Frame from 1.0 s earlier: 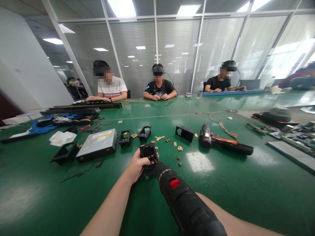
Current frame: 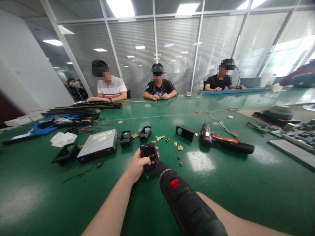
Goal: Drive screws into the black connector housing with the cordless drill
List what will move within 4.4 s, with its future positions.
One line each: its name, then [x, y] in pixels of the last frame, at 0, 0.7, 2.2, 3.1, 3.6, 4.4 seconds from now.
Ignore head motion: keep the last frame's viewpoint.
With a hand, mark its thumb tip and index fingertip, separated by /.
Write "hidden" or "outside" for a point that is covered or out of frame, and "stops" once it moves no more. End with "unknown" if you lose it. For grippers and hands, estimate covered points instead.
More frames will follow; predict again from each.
left hand: [153, 161]/[155, 150] [152, 162]/[155, 150] [153, 162]/[155, 150] [149, 151]/[152, 148] [151, 154]/[153, 149] [147, 146]/[153, 148]

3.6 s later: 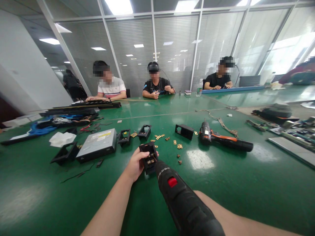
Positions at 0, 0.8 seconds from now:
left hand: [150, 153]/[153, 147] [146, 145]/[152, 147]
right hand: [177, 235]/[168, 215] outside

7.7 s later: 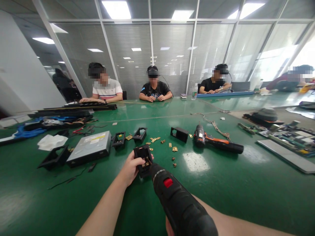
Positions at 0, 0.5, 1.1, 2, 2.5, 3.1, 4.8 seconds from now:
left hand: [145, 161]/[147, 150] [146, 162]/[147, 150] [144, 150]/[147, 150] [146, 154]/[147, 150] stops
right hand: [171, 231]/[157, 218] outside/[165, 228] outside/[171, 233] outside/[159, 228] outside/[157, 234] outside/[179, 230] unknown

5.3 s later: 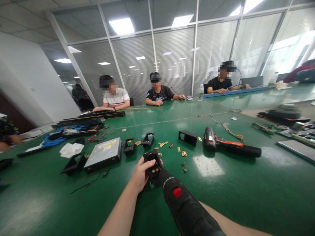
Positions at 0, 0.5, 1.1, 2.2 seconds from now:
black cordless drill with red switch: hidden hidden [198, 181] [184, 191]
left hand: [156, 160]/[157, 156] [156, 160]/[157, 156] [155, 160]/[153, 153] [152, 158]/[151, 156]

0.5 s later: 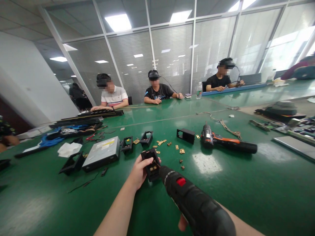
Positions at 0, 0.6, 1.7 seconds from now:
black cordless drill with red switch: hidden [193, 178] [180, 188]

